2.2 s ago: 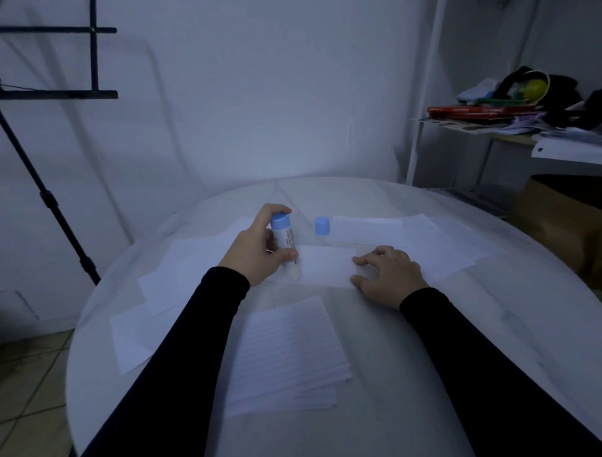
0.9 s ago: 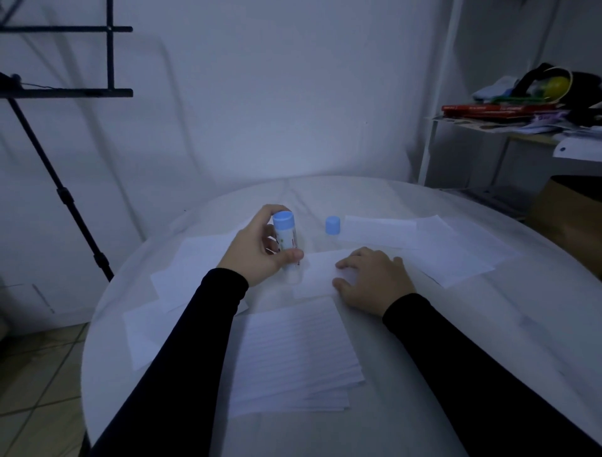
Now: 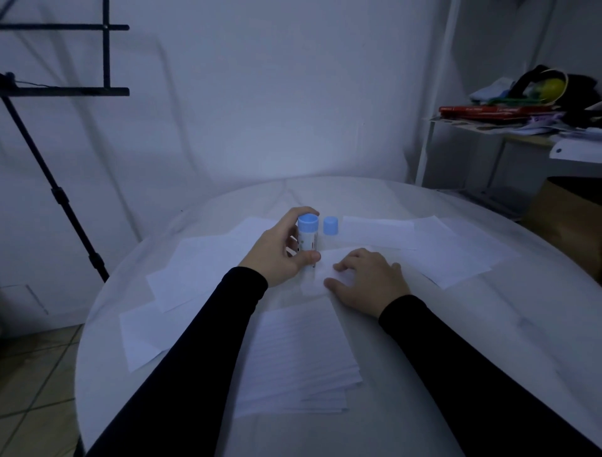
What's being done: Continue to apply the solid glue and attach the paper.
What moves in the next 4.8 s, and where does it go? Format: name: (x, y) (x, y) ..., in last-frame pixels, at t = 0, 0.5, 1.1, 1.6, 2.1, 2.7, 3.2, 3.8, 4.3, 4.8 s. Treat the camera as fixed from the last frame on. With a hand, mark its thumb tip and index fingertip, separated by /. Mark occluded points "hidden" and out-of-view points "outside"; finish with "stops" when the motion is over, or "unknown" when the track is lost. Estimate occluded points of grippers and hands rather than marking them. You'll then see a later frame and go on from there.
white glue stick with blue base: (309, 243) (306, 229) (285, 208) (273, 202) (256, 210) (266, 237) stops
blank white paper slip: (329, 269) (328, 269) (332, 266) (326, 269) (323, 270) (324, 269) (322, 266) (352, 268) (356, 273) (356, 274)
left hand: (317, 254)/(316, 216) (315, 237)/(311, 201) (296, 213)/(282, 190) (276, 209)/(261, 211) (270, 219)/(270, 208) (283, 252)/(271, 238) (284, 250)/(268, 234) (336, 267)/(325, 252) (336, 277)/(326, 263) (337, 279)/(327, 265)
right hand: (325, 277)/(335, 264) (326, 276)/(335, 264) (327, 276)/(335, 264) (328, 276)/(336, 264) (329, 277)/(337, 265) (326, 274)/(336, 263) (317, 268)/(328, 262) (385, 243)/(405, 245) (386, 242)/(400, 245) (381, 250)/(395, 244)

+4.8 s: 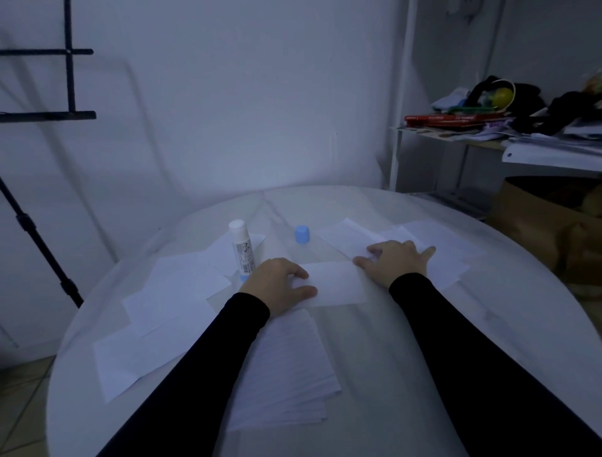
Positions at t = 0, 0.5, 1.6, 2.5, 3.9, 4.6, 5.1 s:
lined white paper slip: (352, 240) (337, 227) (322, 280) stops
left hand: (316, 288)/(306, 275) (308, 263)/(301, 259) (290, 274)/(288, 267) (293, 267)/(293, 257) (308, 285)/(305, 265) (297, 285)/(291, 266) (304, 280)/(293, 267)
right hand: (357, 256)/(371, 250) (376, 232)/(370, 230) (355, 269)/(353, 266) (349, 268)/(347, 256) (340, 287)/(336, 267) (353, 288)/(350, 271) (336, 279)/(347, 253)

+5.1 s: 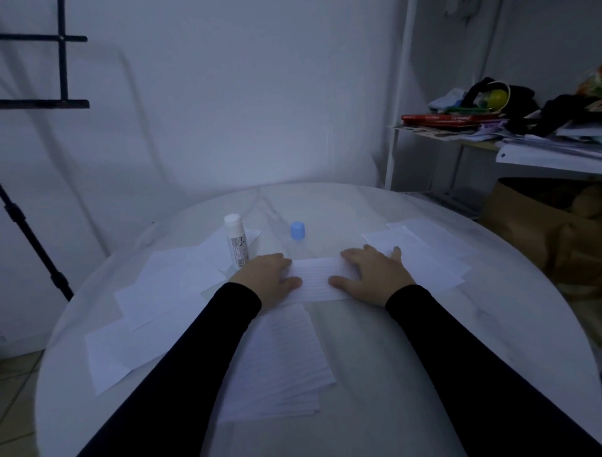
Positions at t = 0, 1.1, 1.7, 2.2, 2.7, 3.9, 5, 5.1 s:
white glue stick with blue base: (238, 244) (238, 244) (251, 238) (256, 236) (256, 236) (326, 245) (305, 231) (304, 231)
lined white paper slip: (317, 280) (327, 246) (273, 320) (278, 341) stops
blank white paper slip: (214, 248) (214, 248) (214, 248) (214, 248) (200, 248) (269, 264) (283, 282) (283, 282)
left hand: (299, 276)/(288, 263) (251, 236)/(206, 208) (261, 252)/(250, 244) (247, 248)/(226, 230) (219, 262)/(203, 248) (276, 266)/(272, 254) (301, 265)/(294, 246) (300, 262)/(296, 250)
right hand: (330, 275)/(342, 250) (346, 244)/(363, 223) (297, 285)/(306, 292) (283, 284)/(296, 267) (245, 251)/(254, 233) (318, 260)/(322, 246) (292, 250)/(295, 238) (291, 246)/(293, 239)

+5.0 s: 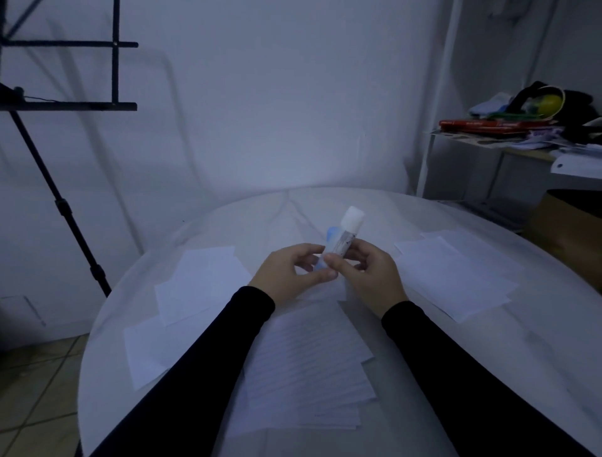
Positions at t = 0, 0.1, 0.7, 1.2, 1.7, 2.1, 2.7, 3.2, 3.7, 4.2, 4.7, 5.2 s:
white glue stick with blue base: (340, 238) (339, 238) (304, 235) (293, 237) (292, 239) (317, 236) (352, 260) (361, 263) (358, 262) (311, 253) (281, 248) (331, 231)
blank white paper slip: (315, 290) (315, 290) (321, 271) (329, 270) (331, 281) (326, 278) (328, 279) (301, 271) (299, 269) (326, 278) (324, 277) (332, 285)
left hand: (336, 273)/(328, 252) (335, 269)/(330, 257) (294, 238)/(291, 245) (286, 231)/(282, 231) (283, 225)/(284, 230) (319, 227)/(310, 228) (360, 256)/(355, 239) (370, 277)/(362, 244) (359, 273)/(360, 243) (311, 266)/(315, 239) (284, 258)/(284, 231) (339, 237)/(329, 214)
right hand: (327, 257)/(331, 245) (326, 253)/(328, 246) (350, 281)/(341, 271) (346, 281)/(348, 263) (362, 284)/(359, 265) (352, 287)/(348, 270) (360, 285)/(350, 273) (360, 281)/(347, 276) (358, 283)/(348, 277) (358, 284)/(352, 274) (357, 284)/(351, 274) (352, 285)/(358, 266)

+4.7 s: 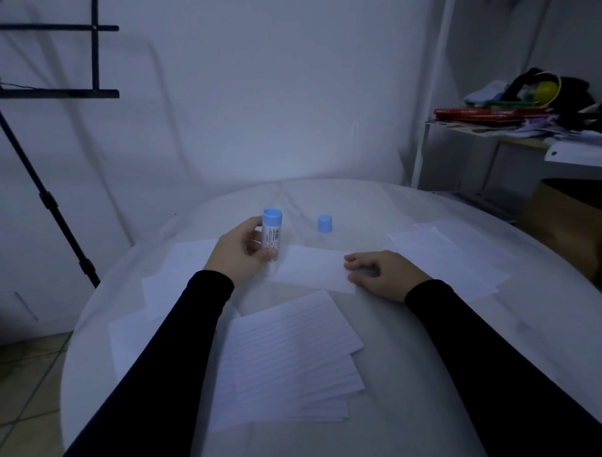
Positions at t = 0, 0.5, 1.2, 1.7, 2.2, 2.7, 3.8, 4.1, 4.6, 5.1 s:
white glue stick with blue base: (271, 240) (322, 221) (342, 230) (336, 230) (334, 225) (328, 230) (265, 237) (249, 224) (270, 227) (286, 232)
blank white paper slip: (315, 269) (324, 277) (324, 278) (321, 279) (323, 278) (322, 276) (310, 276) (306, 269) (308, 264) (312, 261)
left hand: (274, 250)/(274, 223) (330, 228)/(319, 205) (347, 238)/(342, 212) (340, 242)/(340, 214) (339, 232)/(332, 211) (329, 239)/(328, 213) (269, 249)/(270, 219) (258, 231)/(247, 207) (278, 237)/(268, 214) (293, 243)/(285, 216)
right hand: (349, 276)/(343, 266) (344, 276)/(351, 258) (343, 275)/(346, 263) (345, 272)/(339, 258) (344, 273)/(342, 264) (347, 272)/(343, 262) (348, 275)/(343, 265) (340, 278)/(352, 270) (337, 272)/(340, 259) (337, 270)/(332, 262)

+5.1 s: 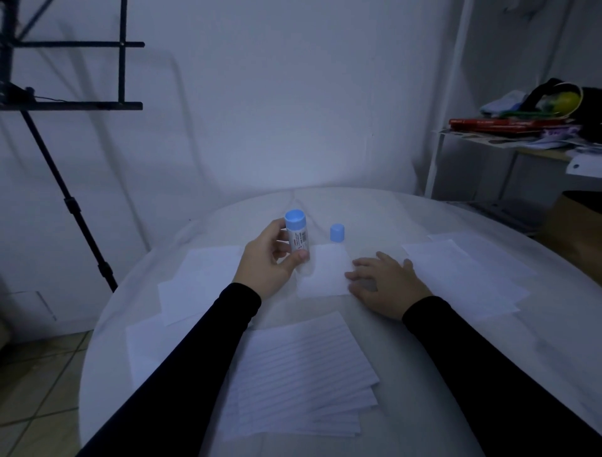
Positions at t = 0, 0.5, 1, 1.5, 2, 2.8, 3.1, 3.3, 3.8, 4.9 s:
white glue stick with blue base: (299, 241) (327, 253) (333, 258) (327, 255) (300, 251) (317, 227) (331, 220) (338, 227) (338, 227) (316, 228)
blank white paper slip: (324, 270) (339, 271) (338, 272) (336, 271) (328, 269) (323, 283) (325, 284) (326, 286) (326, 287) (318, 284)
left hand: (306, 252)/(298, 226) (332, 267)/(329, 236) (337, 270)/(336, 239) (327, 268)/(328, 238) (302, 261)/(305, 233) (322, 233)/(314, 210) (337, 226)/(328, 206) (343, 232)/(336, 213) (343, 232)/(336, 212) (320, 237)/(319, 212)
right hand: (349, 281)/(344, 272) (344, 283)/(343, 267) (344, 285)/(343, 267) (343, 285)/(342, 268) (344, 286)/(342, 268) (348, 270)/(351, 255) (339, 275)/(344, 258) stops

